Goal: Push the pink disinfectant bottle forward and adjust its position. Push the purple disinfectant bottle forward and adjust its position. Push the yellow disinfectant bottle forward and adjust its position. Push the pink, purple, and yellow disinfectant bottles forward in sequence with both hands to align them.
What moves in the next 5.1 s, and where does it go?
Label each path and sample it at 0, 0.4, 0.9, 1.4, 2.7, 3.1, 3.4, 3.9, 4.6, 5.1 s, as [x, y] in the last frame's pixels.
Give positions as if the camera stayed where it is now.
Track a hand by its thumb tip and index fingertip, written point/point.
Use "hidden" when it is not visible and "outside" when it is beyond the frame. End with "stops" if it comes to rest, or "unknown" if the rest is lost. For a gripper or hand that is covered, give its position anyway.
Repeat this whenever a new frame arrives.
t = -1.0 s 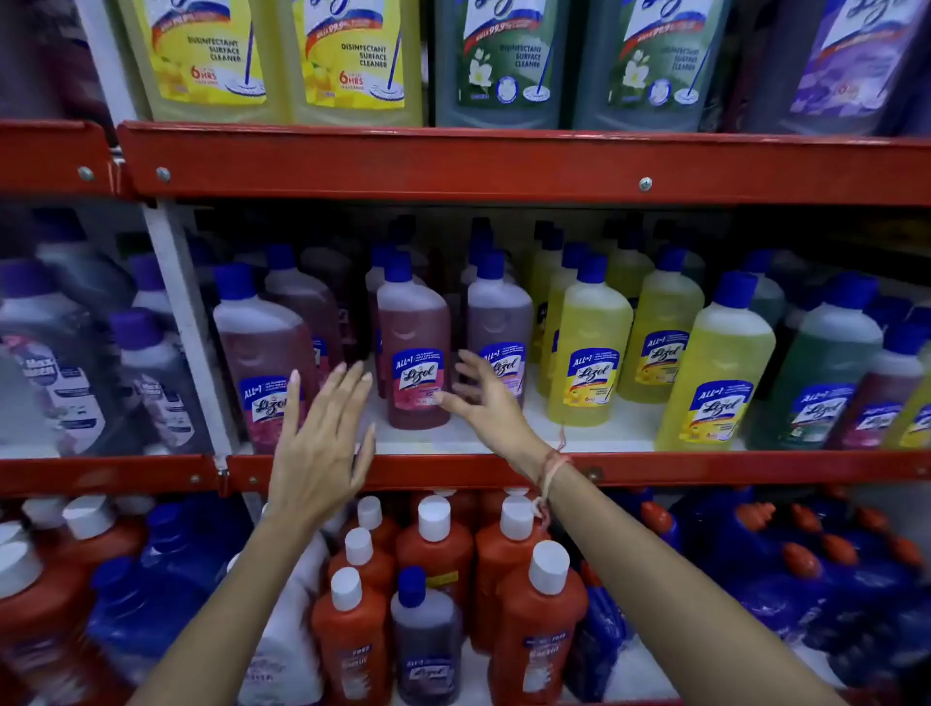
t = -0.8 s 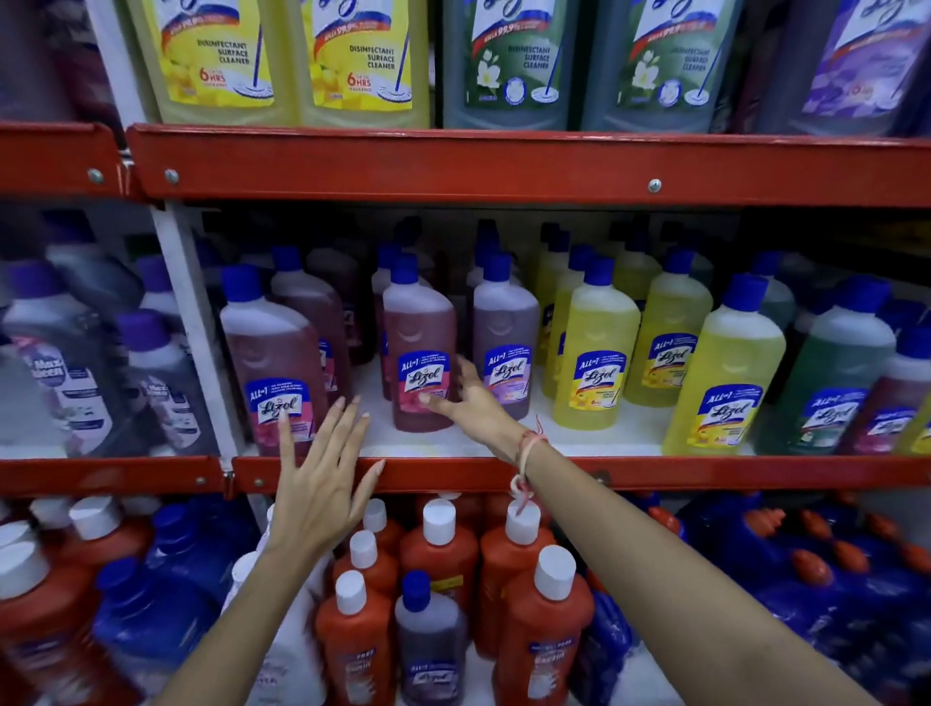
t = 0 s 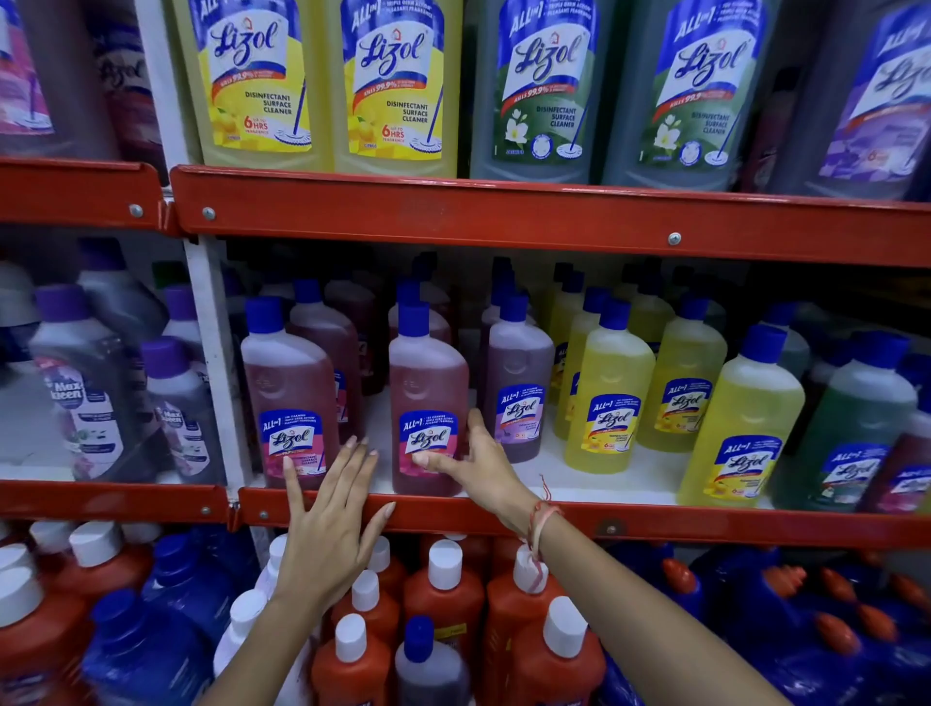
purple Lizol disinfectant bottle: [518, 384] [518, 384] [518, 384] [517, 386] [521, 415] stops
yellow Lizol disinfectant bottle: [610, 393] [610, 393] [610, 393] [610, 393] [610, 393] [610, 394] [608, 405] [614, 419] stops
left hand: [386, 502]/[370, 451] [386, 504]/[368, 452] [386, 503]/[369, 454] [386, 501]/[368, 452] [387, 501]/[368, 452] [388, 503]/[368, 452] [389, 502]/[369, 452] [389, 502]/[368, 455] [374, 456]/[388, 430] [352, 447]/[395, 429]
right hand: [415, 457]/[447, 420] [418, 464]/[447, 424] [516, 395]/[537, 383] [501, 419]/[530, 394] [590, 418]/[605, 410] [605, 405]/[629, 393] [607, 421]/[627, 399] [607, 447]/[622, 422] [512, 437]/[500, 428] [466, 430]/[430, 464]

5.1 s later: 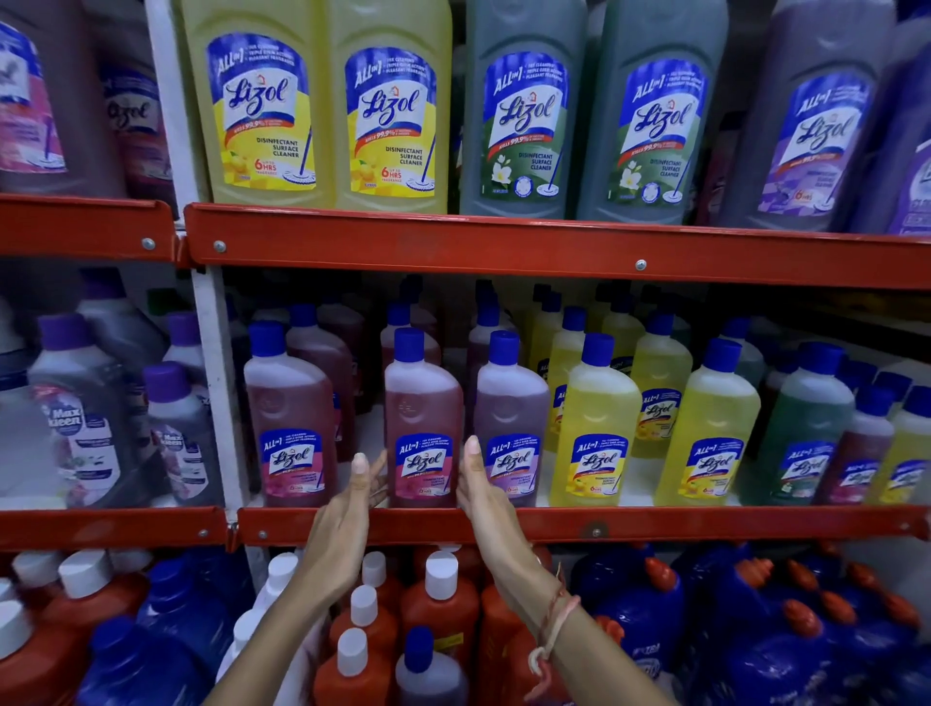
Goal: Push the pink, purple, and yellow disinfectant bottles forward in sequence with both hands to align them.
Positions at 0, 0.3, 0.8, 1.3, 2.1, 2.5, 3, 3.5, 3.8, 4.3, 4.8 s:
left hand: [357, 460]/[393, 443] [340, 450]/[379, 441] [334, 442]/[379, 442] [407, 454]/[447, 454] [441, 439]/[461, 437] [446, 440]/[467, 439] [450, 435]/[472, 441] [453, 436]/[475, 441] [447, 438]/[476, 444] [564, 444]/[581, 438] [562, 438]/[583, 446]
right hand: [462, 441]/[429, 475] [461, 441]/[427, 465] [467, 439]/[442, 457] [554, 441]/[535, 440] [554, 444]/[519, 450] [565, 443]/[528, 447] [578, 442]/[540, 441] [579, 439]/[544, 443] [593, 440]/[548, 446] [674, 436]/[642, 438] [682, 435]/[639, 434]

